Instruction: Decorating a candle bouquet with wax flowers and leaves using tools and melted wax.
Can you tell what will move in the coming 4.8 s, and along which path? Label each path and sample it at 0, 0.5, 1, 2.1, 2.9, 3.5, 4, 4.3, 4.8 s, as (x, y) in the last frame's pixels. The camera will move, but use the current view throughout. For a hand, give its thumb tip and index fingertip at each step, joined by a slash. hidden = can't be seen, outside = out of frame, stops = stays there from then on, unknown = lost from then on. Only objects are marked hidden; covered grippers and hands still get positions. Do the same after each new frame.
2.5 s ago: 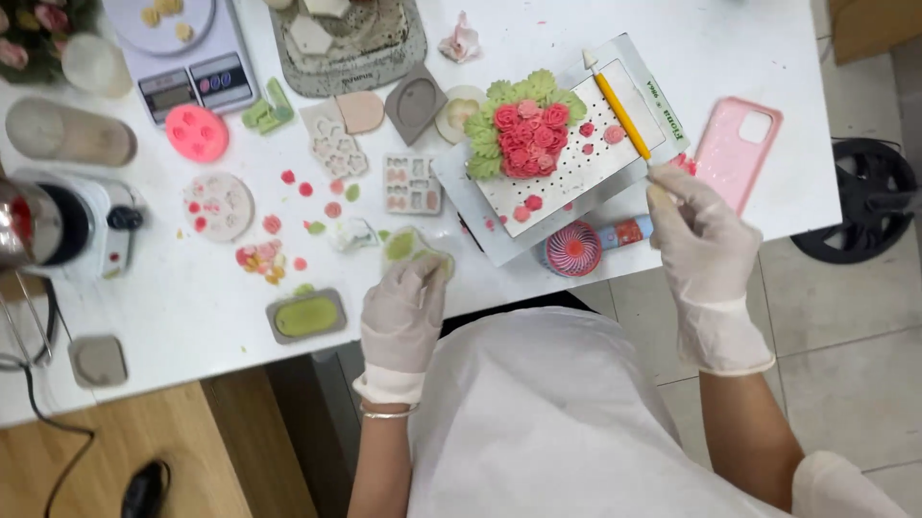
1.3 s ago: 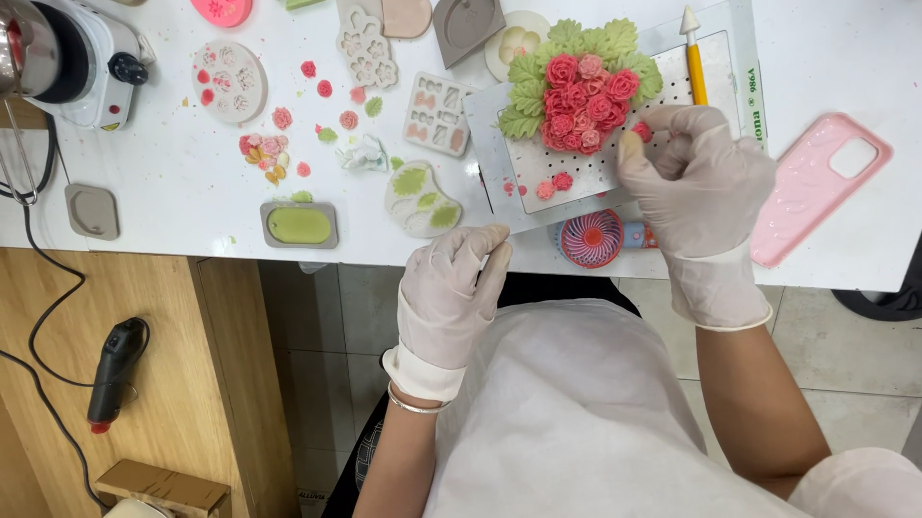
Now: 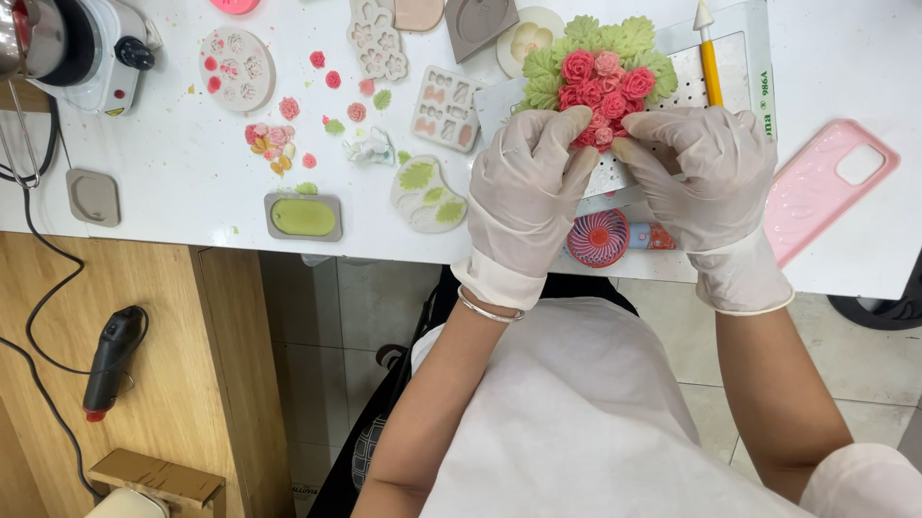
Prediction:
long gold spoon: hidden hidden hidden hidden hidden outside outside (144, 23) (513, 202)
small pink wax rose: (604, 135) (605, 136) (601, 134) hidden hidden hidden (130, 242) (102, 173) (375, 193)
left hand: (591, 151)/(585, 111) (600, 160)/(595, 121) (574, 176)/(574, 145) (385, 197)/(417, 169) (177, 278)/(181, 268) (174, 271)/(180, 257) (124, 246)/(126, 232) (87, 186)/(92, 164) (362, 205)/(365, 179)
right hand: (616, 144)/(635, 133) (630, 143)/(643, 136) (629, 149)/(632, 140) (400, 211)/(386, 194) outside outside outside outside/(157, 3) (598, 202)/(555, 213)

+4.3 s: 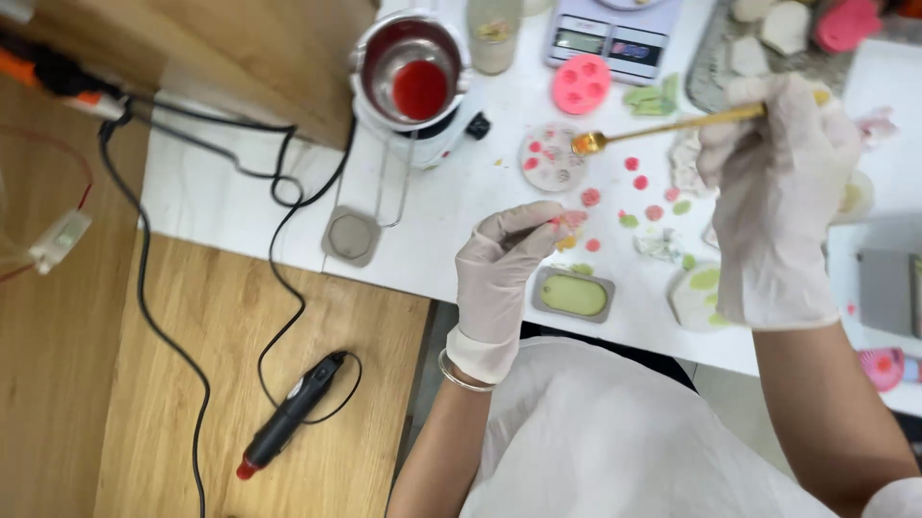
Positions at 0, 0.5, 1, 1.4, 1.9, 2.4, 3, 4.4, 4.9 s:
long gold spoon: (691, 122) outside outside outside outside outside outside outside outside
small pink wax rose: (559, 223) (852, 302) outside outside outside outside hidden outside hidden
left hand: (551, 232)/(545, 213) (848, 310)/(851, 288) outside outside outside outside outside outside outside
right hand: (788, 86)/(739, 115) outside outside outside outside outside outside outside outside

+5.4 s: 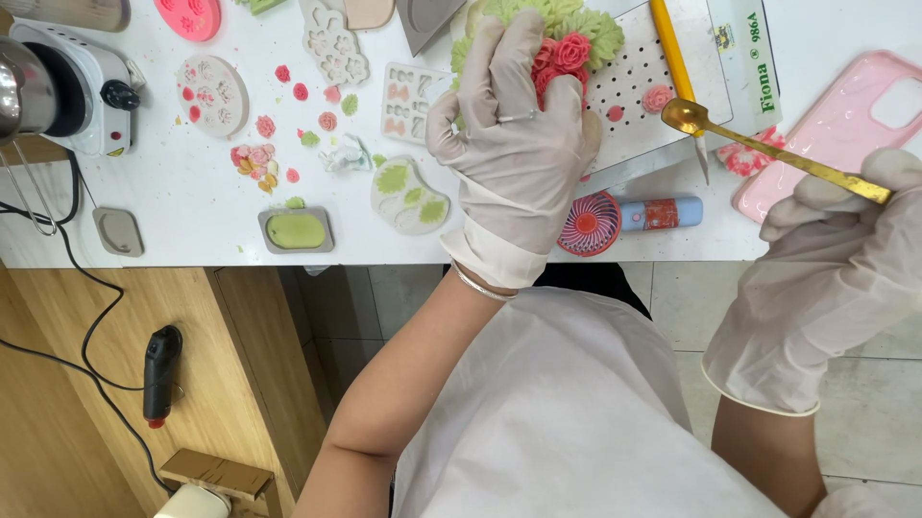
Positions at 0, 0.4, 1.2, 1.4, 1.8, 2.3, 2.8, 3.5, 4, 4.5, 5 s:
long gold spoon: (785, 155) (772, 153) (755, 154) (762, 164) (768, 171) (755, 182) (759, 184) (770, 184) (779, 185) stops
small pink wax rose: hidden hidden (628, 124) (631, 127) (642, 143) hidden hidden hidden hidden hidden hidden
left hand: (573, 111)/(553, 114) (560, 106)/(552, 118) (630, 151)/(607, 127) (630, 146)/(607, 122) (645, 163)/(612, 89) (600, 144)/(606, 123) (552, 91)/(577, 73) (567, 54)/(571, 55) (563, 39)/(571, 27) unknown
right hand: (908, 209)/(848, 206) (878, 191)/(821, 179) (862, 181)/(806, 179) (868, 192)/(811, 190) (878, 204)/(822, 201) (866, 209)/(801, 205) (872, 222)/(805, 209) (887, 232)/(833, 215) (901, 240)/(839, 224) (908, 240)/(849, 225) (907, 231)/(843, 221)

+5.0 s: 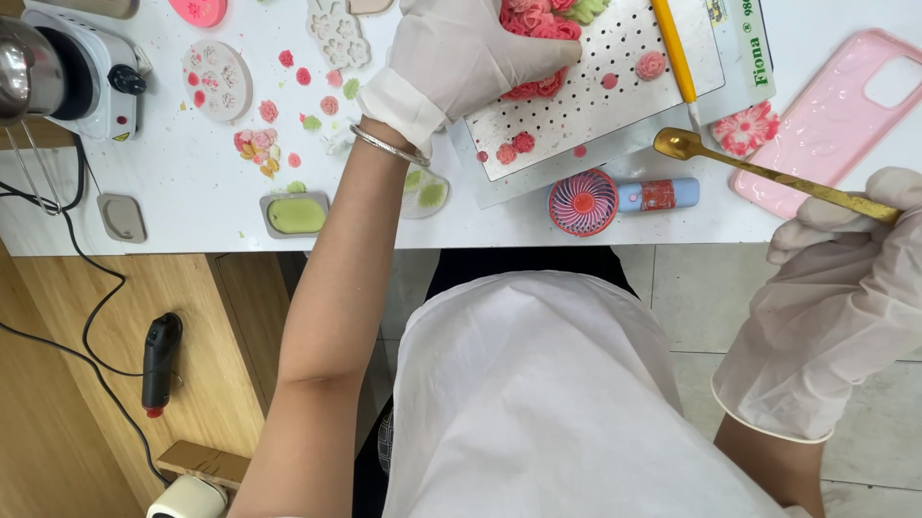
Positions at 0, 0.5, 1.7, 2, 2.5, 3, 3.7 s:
long gold spoon: (789, 180) (795, 180) (701, 89) (177, 27) (40, 71) (53, 57) (149, 39)
steel melting pot with wire handle: (20, 70) (20, 70) (20, 70) (20, 70) (60, 91) (28, 93) outside
left hand: (573, 54)/(520, 0) (569, 52)/outside (48, 238)/outside (44, 238)/outside (99, 179)/(113, 170) (84, 176)/(95, 173) (51, 176)/outside
right hand: (917, 224)/(853, 214) (921, 227)/(852, 225) (828, 137)/(754, 137) outside/(227, 27) (14, 36)/(27, 45) (22, 20)/(45, 37) outside/(153, 20)

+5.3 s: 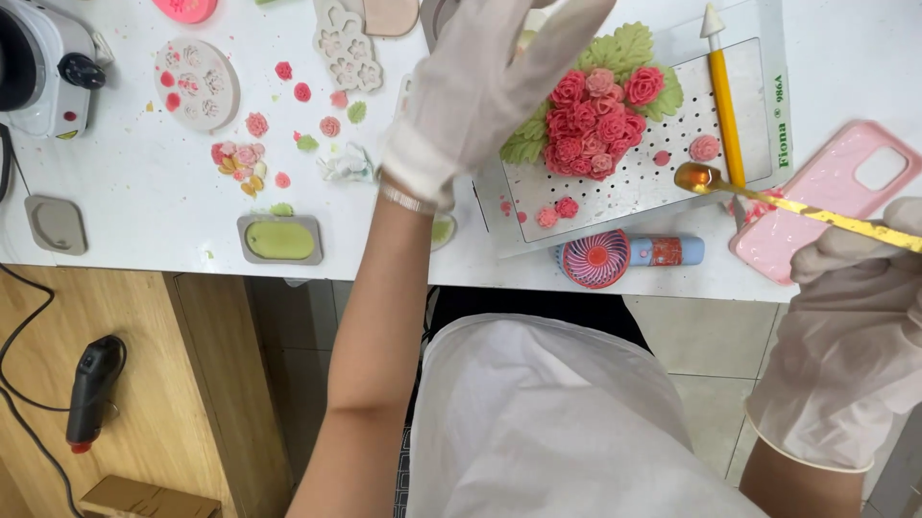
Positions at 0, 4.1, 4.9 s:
long gold spoon: (807, 210) (878, 179) hidden
left hand: (563, 50)/outside (655, 64)/(622, 48) (615, 70)/(605, 56)
right hand: outside/(919, 259) outside/(911, 282) unknown

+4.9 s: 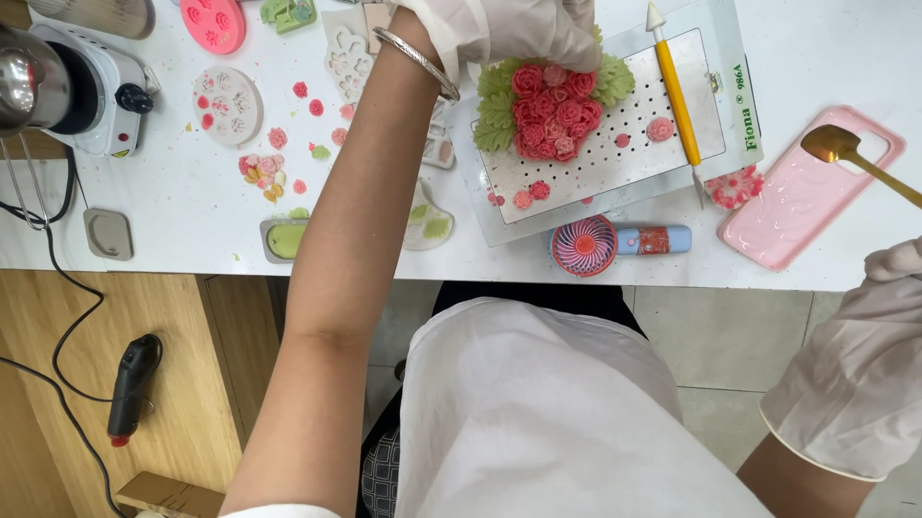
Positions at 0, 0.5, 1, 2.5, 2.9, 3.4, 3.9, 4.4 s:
long gold spoon: hidden hidden outside (84, 43) (127, 55) (137, 48) (280, 129) (688, 273)
steel melting pot with wire handle: (22, 81) (22, 81) (22, 81) outside outside outside outside outside
left hand: (592, 63)/(583, 52) (595, 72)/(581, 49) (402, 55)/(414, 5) (115, 166)/(127, 182) (116, 173)/(124, 194) (124, 167)/(134, 183) (81, 188)/(14, 162) (490, 92)/(472, 29)

